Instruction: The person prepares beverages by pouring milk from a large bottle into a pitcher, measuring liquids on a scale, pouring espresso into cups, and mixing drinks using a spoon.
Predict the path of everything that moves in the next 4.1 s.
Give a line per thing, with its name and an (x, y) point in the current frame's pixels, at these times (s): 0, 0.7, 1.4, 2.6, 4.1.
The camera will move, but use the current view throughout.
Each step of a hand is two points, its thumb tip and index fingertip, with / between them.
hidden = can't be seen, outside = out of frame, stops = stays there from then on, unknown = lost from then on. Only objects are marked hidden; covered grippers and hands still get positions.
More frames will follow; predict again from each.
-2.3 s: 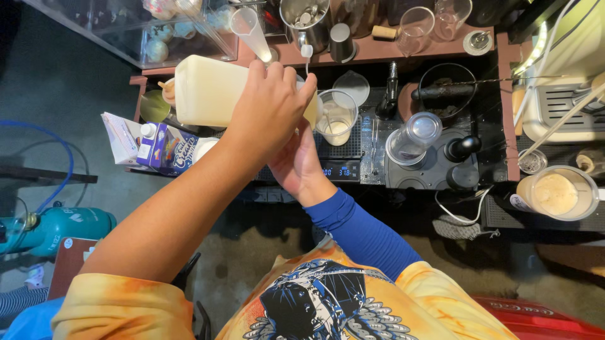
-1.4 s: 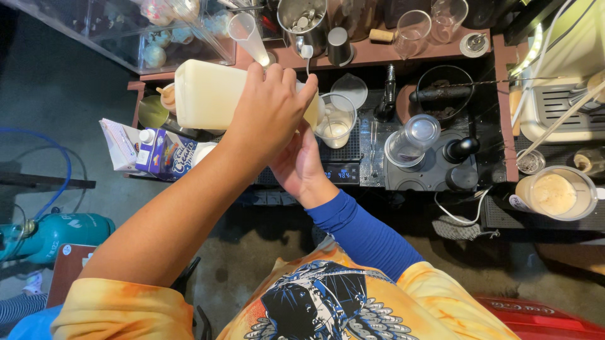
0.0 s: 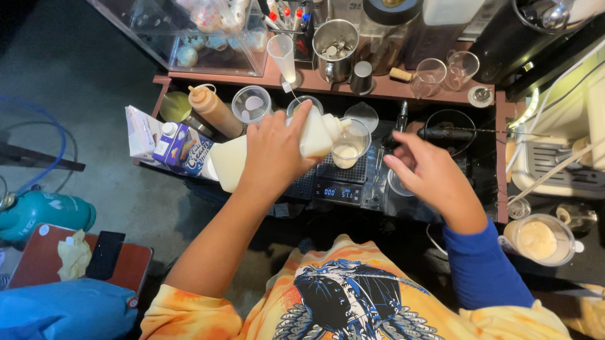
large white squeeze bottle: (269, 149) (266, 147) (274, 138) (334, 187) (177, 184)
clear plastic cup: (349, 144) (337, 137) (344, 122) (421, 189) (391, 215)
clear plastic cup: (252, 108) (252, 108) (252, 108) (252, 108) (250, 126)
clear plastic cup: (251, 104) (251, 104) (251, 104) (251, 104) (238, 122)
left hand: (319, 161)/(308, 102) (312, 163)/(305, 102) (319, 160)/(313, 92) (368, 214)/(377, 154) (221, 188)/(164, 137)
right hand: (390, 162)/(396, 138) (345, 164)/(349, 104) (356, 150)/(373, 85) (401, 213)/(438, 166) (261, 142)/(269, 96)

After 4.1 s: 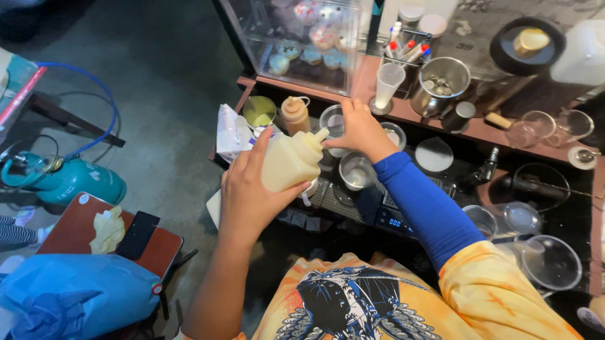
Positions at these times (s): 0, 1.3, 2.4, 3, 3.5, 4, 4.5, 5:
large white squeeze bottle: (269, 175) (348, 157) (346, 155) (327, 157) (328, 144) (342, 126) (341, 116) (341, 117)
clear plastic cup: (336, 129) (421, 170) (415, 169) (429, 187) stops
clear plastic cup: (336, 124) (431, 165) (432, 163) outside (499, 259) (491, 262) (473, 250) (474, 243)
left hand: (308, 186)/(268, 126) (375, 181)/(363, 113) (372, 179)/(360, 109) (360, 177)/(358, 110) (362, 178)/(388, 115) (377, 148)/(402, 134) (378, 151)/(395, 138) (383, 153)/(393, 140)
right hand: (327, 146)/(344, 103) (405, 191)/(420, 143) (404, 186)/(420, 139) (502, 198)/(551, 123) (434, 268)/(457, 212) (429, 272)/(446, 216) (417, 260)/(435, 207) (416, 250)/(440, 200)

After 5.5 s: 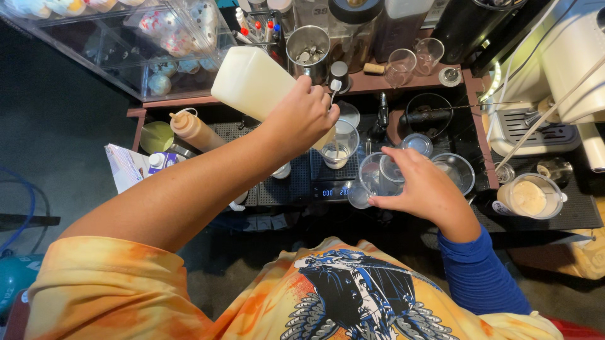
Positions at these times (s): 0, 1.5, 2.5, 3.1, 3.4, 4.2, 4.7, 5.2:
large white squeeze bottle: (268, 93) (266, 135) (263, 136) (112, 130) (123, 124) (144, 124) (210, 114) (237, 123)
clear plastic cup: (338, 145) (338, 145) (335, 126) (159, 92) (179, 96) (163, 118) stops
clear plastic cup: (378, 179) (390, 182) (359, 174) (226, 148) (241, 151) (264, 153) (317, 108) (287, 141)
left hand: (318, 121)/(322, 107) (311, 153)/(311, 95) (303, 151)/(271, 79) (153, 119)/(87, 62) (160, 121)/(106, 65) (180, 119)/(136, 68) (247, 121)/(213, 57) (280, 139)/(260, 75)
right hand: (373, 202)/(386, 149) (387, 206)/(399, 149) (374, 199)/(349, 139) (227, 144)/(215, 99) (235, 147)/(227, 108) (283, 164)/(262, 117) (318, 133)/(330, 77) (343, 175)/(337, 165)

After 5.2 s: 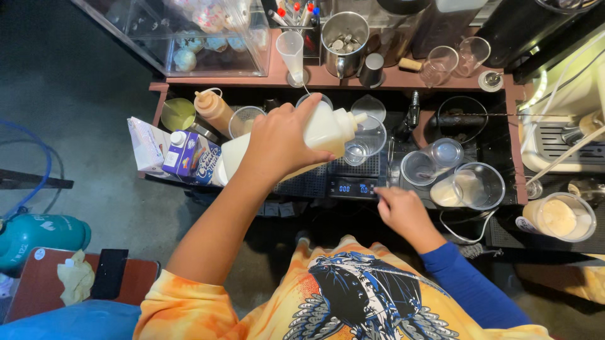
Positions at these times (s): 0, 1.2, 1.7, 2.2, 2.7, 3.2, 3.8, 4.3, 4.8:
large white squeeze bottle: (288, 144) (285, 102) (294, 92) (319, 82) stops
left hand: (331, 163)/(318, 95) (328, 134)/(344, 102) (344, 155)/(368, 103) (319, 105)/(317, 80) (323, 98)/(316, 72) (316, 96)/(312, 74) (317, 99)/(313, 79) stops
right hand: (382, 199)/(376, 188) (319, 155)/(361, 81) (331, 155)/(372, 78) (337, 139)/(384, 70) (335, 136)/(379, 64) (332, 134)/(374, 63) (334, 136)/(374, 66) stops

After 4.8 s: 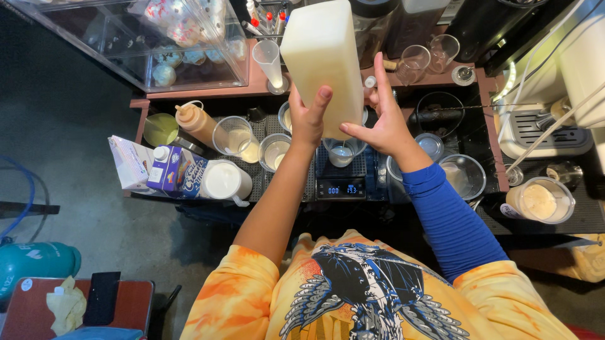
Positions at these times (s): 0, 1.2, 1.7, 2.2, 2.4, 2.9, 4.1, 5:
left hand: (326, 89)/(320, 68) (325, 91)/(319, 70) (326, 94)/(317, 74) (325, 96)/(316, 77) (325, 97)/(316, 78) (328, 99)/(315, 80) (292, 109)/(323, 84) (306, 116)/(325, 73)

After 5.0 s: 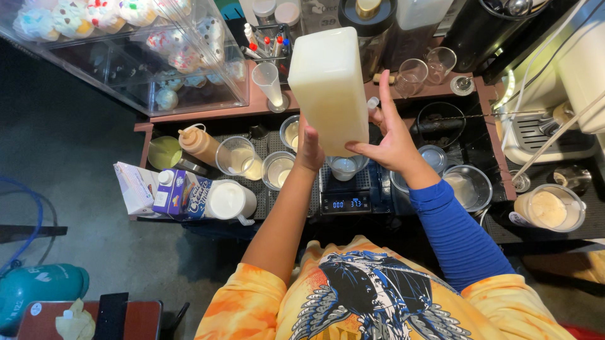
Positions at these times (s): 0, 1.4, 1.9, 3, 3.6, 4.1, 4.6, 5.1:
large white squeeze bottle: (330, 91) (311, 95) (284, 131) (293, 154) (291, 157) (289, 163) (288, 161) (295, 162)
left hand: (306, 132)/(326, 89) (311, 140)/(309, 103) (268, 150)/(191, 109) (299, 179)/(281, 131) (296, 179)/(276, 133) (296, 180)/(277, 141) (294, 178)/(275, 139) (302, 184)/(277, 138)
right hand: (347, 146)/(389, 71) (337, 152)/(375, 70) (325, 167)/(325, 70) (343, 89)/(333, 68) (344, 99)/(341, 95) (346, 109)/(343, 108) (353, 117)/(344, 122) (364, 119)/(354, 119)

